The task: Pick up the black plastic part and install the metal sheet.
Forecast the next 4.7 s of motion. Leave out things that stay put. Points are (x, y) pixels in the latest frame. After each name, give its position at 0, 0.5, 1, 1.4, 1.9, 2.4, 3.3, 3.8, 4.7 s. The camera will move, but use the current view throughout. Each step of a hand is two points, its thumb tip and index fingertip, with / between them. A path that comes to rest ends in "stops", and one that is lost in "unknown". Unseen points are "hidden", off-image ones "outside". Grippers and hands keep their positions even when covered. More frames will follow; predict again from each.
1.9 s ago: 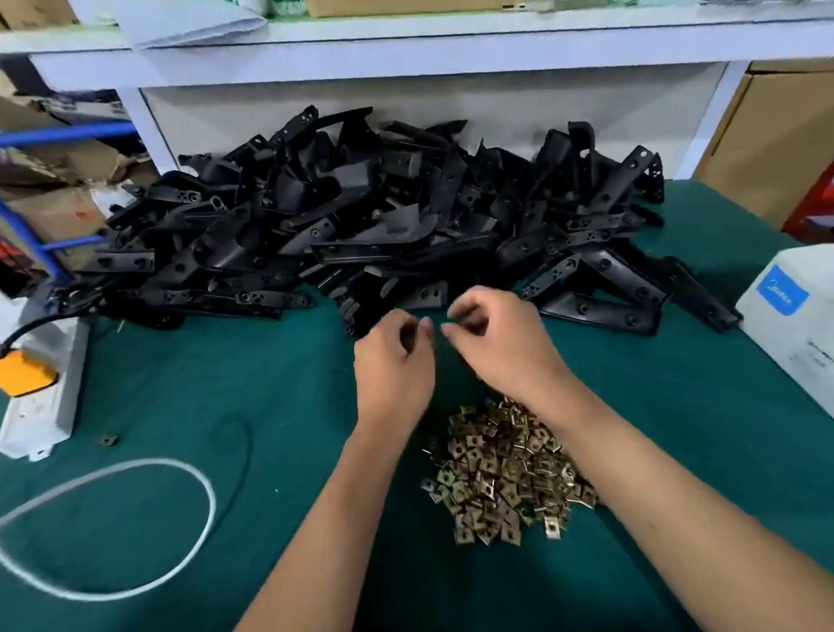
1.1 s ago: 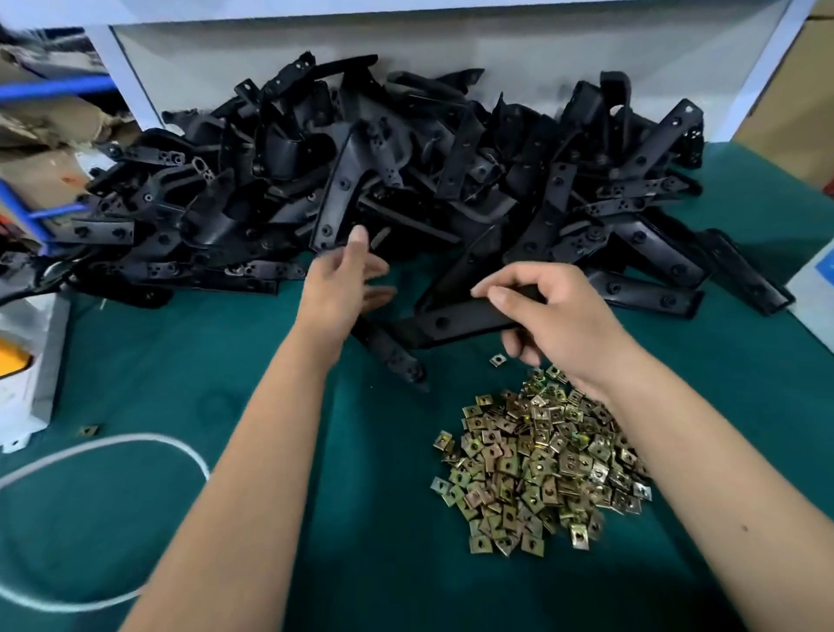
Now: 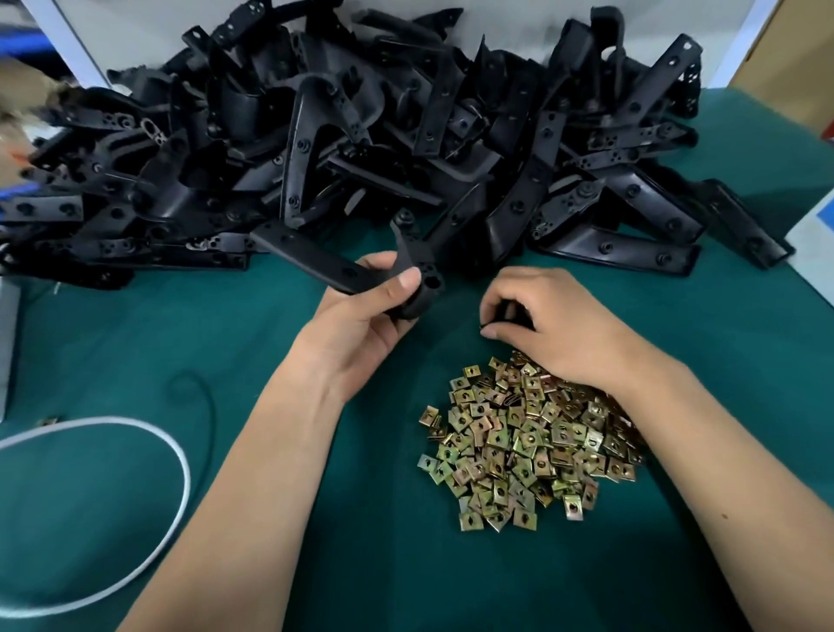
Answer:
black angled plastic bracket: (365, 276) (372, 269) (378, 275) (376, 276) (381, 274) (384, 278) (399, 275) stops
small brass metal clip: (487, 328) (472, 284) (465, 274) (463, 279) (465, 282) (470, 273) (480, 278) stops
left hand: (418, 281)/(399, 260) (438, 299)/(413, 258) (447, 301)/(418, 262) (438, 296)/(417, 261) (441, 296)/(421, 260) (448, 287)/(422, 258) (457, 294)/(438, 259) (459, 294)/(440, 259) (468, 293)/(444, 259)
right hand: (481, 332)/(485, 326) (476, 291)/(469, 283) (474, 273)/(466, 259) (469, 277)/(464, 267) (468, 279)/(469, 271) (472, 276)/(473, 269) (481, 280)/(483, 273) (483, 280)/(487, 273) (495, 279)/(491, 273)

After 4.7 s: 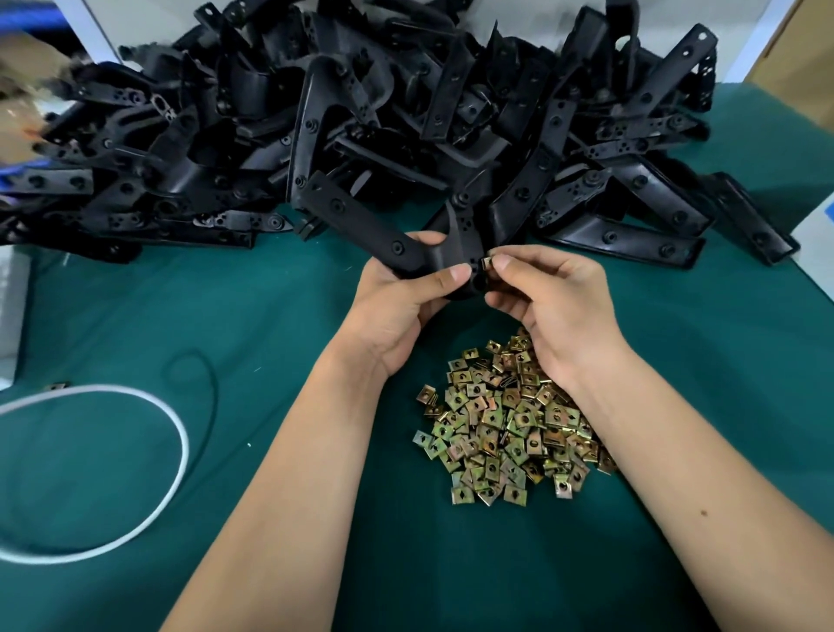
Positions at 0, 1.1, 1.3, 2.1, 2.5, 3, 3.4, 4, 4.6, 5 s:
black angled plastic bracket: (401, 250) (410, 256) (410, 256) (344, 240) (342, 241) (345, 242) (384, 246) (411, 252) stops
small brass metal clip: (487, 263) (483, 273) (482, 274) (419, 251) (418, 250) (421, 253) (445, 275) (465, 292) stops
small brass metal clip: hidden hidden hidden hidden hidden (452, 299) (487, 253) stops
left hand: (468, 275)/(446, 241) (473, 287)/(455, 250) (476, 286)/(454, 250) (412, 238)/(382, 225) (411, 237)/(381, 225) (415, 240)/(388, 226) (438, 246)/(426, 240) (458, 256)/(447, 249) (464, 262)/(451, 253) (465, 266)/(451, 261)
right hand: (497, 264)/(492, 257) (488, 277)/(495, 249) (487, 277)/(493, 253) (415, 392)/(431, 388) (412, 419)/(413, 395) (454, 306)/(440, 301) (495, 258)/(491, 249) (498, 250)/(490, 261) (496, 252)/(492, 268) (495, 252)/(498, 284)

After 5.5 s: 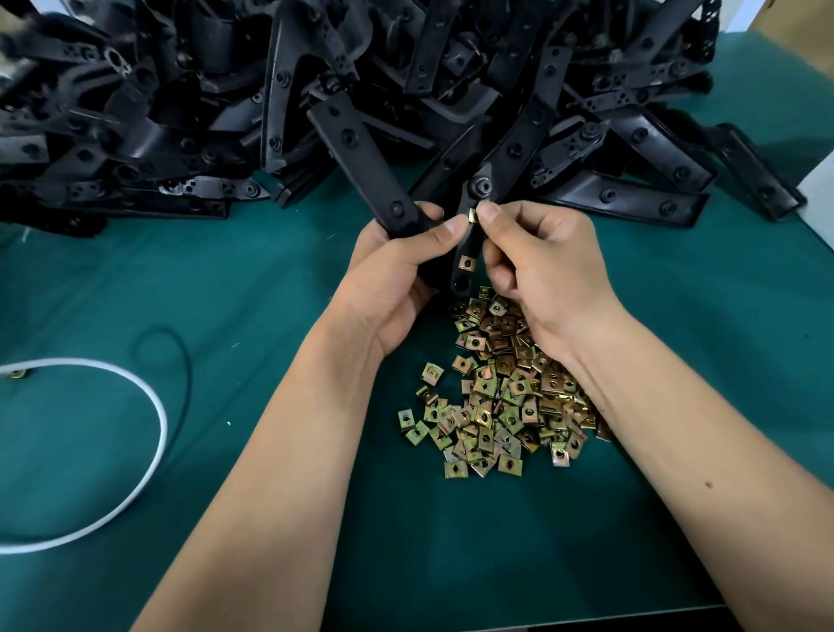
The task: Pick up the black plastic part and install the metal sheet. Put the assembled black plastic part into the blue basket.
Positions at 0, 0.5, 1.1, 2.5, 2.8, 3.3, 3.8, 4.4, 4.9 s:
black angled plastic bracket: (404, 216) (387, 211) (389, 210) outside hidden hidden hidden hidden hidden
black angled plastic bracket: (513, 152) (513, 152) (513, 152) (513, 152) (513, 152) (513, 152) (513, 152) (486, 95) (354, 225)
small brass metal clip: (467, 263) (453, 236) (463, 237) hidden hidden hidden hidden hidden hidden
small brass metal clip: (472, 215) (453, 187) (460, 191) hidden hidden hidden hidden hidden hidden
left hand: (463, 228)/(444, 215) (445, 207)/(432, 211) (451, 222)/(429, 207) outside outside (762, 212)/(775, 188) (308, 201)/(304, 190) (339, 177)/(358, 192) (326, 172)/(323, 162)
right hand: (482, 207)/(485, 242) (461, 231)/(458, 246) (479, 209)/(470, 193) outside outside (733, 250)/(724, 266) (359, 200)/(346, 155) (430, 158)/(425, 158) (434, 204)/(439, 229)

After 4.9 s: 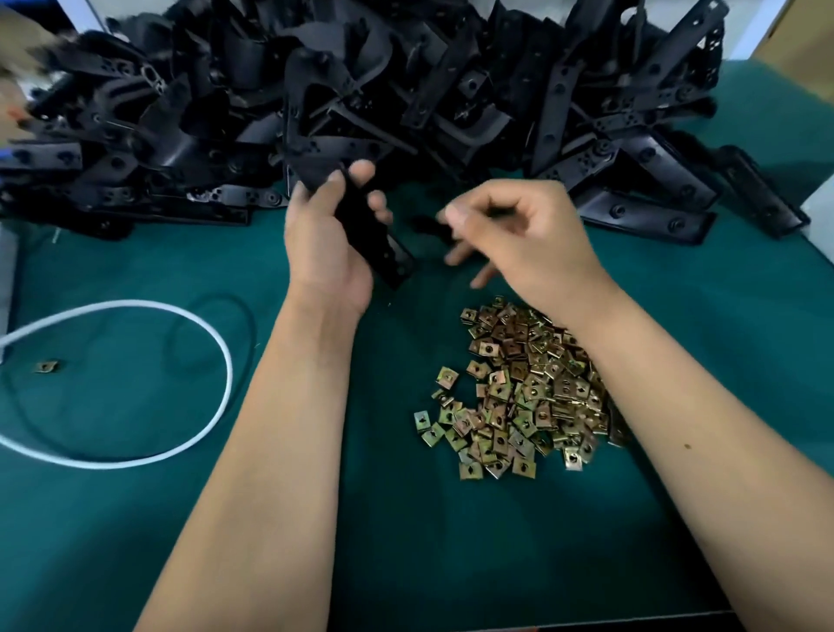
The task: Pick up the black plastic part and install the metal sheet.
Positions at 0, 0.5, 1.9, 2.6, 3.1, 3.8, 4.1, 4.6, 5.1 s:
black angled plastic bracket: (371, 235) (431, 202) (412, 242) (408, 247) (410, 244) (413, 245) (390, 243) (399, 234) (431, 247)
small brass metal clip: hidden (464, 303) (474, 240) (466, 251) (459, 251) (458, 252) (432, 242) (439, 237) (464, 262)
small brass metal clip: hidden hidden (467, 293) (467, 293) (467, 293) (467, 293) (463, 295) (468, 280) (484, 230)
left hand: (348, 183)/(346, 173) (463, 195)/(426, 221) (436, 207)/(413, 234) (431, 205)/(398, 235) (424, 188)/(400, 231) (426, 188)/(406, 237) (403, 190)/(382, 235) (420, 202)/(402, 248) (439, 233)/(425, 256)
right hand: (452, 215)/(455, 239) (456, 306)/(469, 298) (482, 236)/(475, 241) (468, 237)/(463, 257) (463, 237)/(460, 257) (468, 236)/(466, 265) (453, 298)/(472, 293) (460, 274)/(473, 281) (492, 231)/(485, 223)

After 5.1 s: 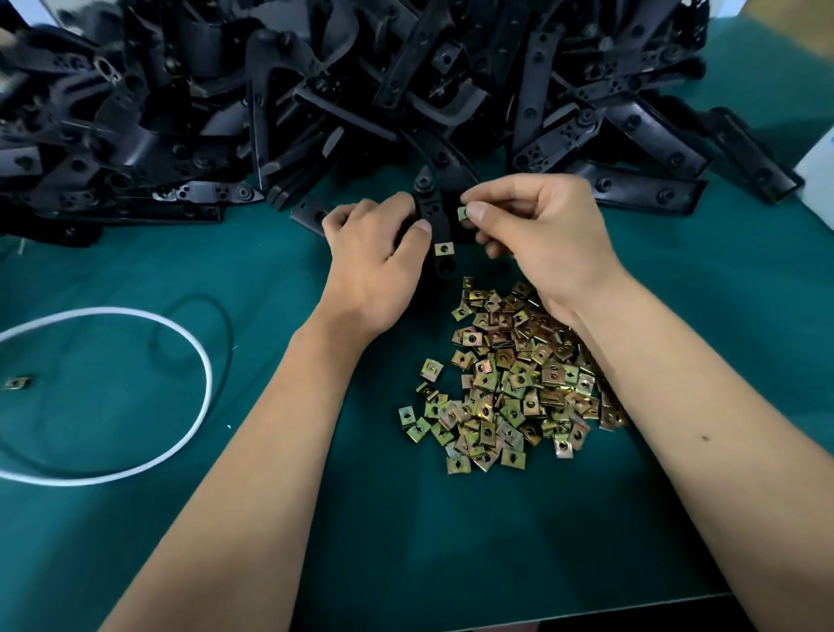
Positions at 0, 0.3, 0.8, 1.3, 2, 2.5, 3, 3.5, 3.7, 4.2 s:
black angled plastic bracket: (410, 235) (419, 234) (426, 236) (428, 239) (431, 239) (434, 238) (434, 238) (391, 228) (403, 230) (409, 228)
small brass metal clip: (444, 248) (452, 252) (459, 260) (464, 268) (468, 270) (475, 257) (457, 241) (440, 225) (454, 230) (458, 229)
small brass metal clip: (463, 212) (458, 208) (464, 213) (473, 220) (469, 222) (462, 212) (464, 210) (414, 198) (428, 196) (435, 196)
left hand: (416, 219)/(403, 244) (428, 221)/(411, 247) (436, 224)/(417, 247) (444, 230)/(424, 248) (450, 232)/(430, 249) (459, 223)/(434, 244) (485, 232)/(455, 237) (408, 193)/(401, 229) (426, 194)/(414, 224) (437, 194)/(421, 230)
right hand: (472, 214)/(464, 205) (466, 210)/(463, 206) (468, 214)/(471, 210) (476, 224)/(494, 185) (473, 224)/(493, 186) (471, 213)/(463, 223) (476, 202)/(465, 220) (428, 245)/(442, 234) (431, 240)/(456, 233) (439, 239)/(464, 235)

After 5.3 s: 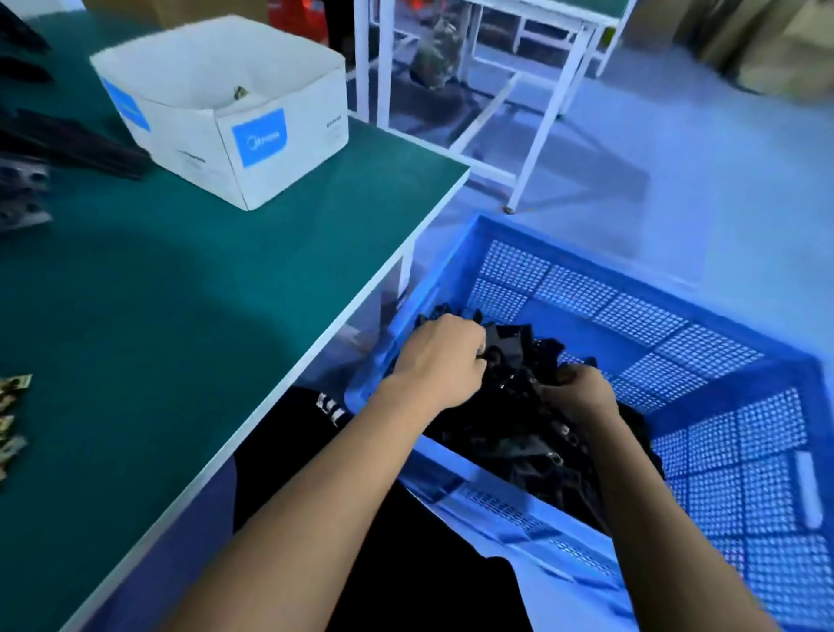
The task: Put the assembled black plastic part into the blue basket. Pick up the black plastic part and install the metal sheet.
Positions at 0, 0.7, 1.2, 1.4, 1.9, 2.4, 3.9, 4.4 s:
left hand: (481, 357)/(476, 353) (210, 180)/(230, 177) outside outside outside outside outside outside
right hand: (535, 391)/(553, 399) (240, 227)/(262, 243) outside outside outside outside outside outside

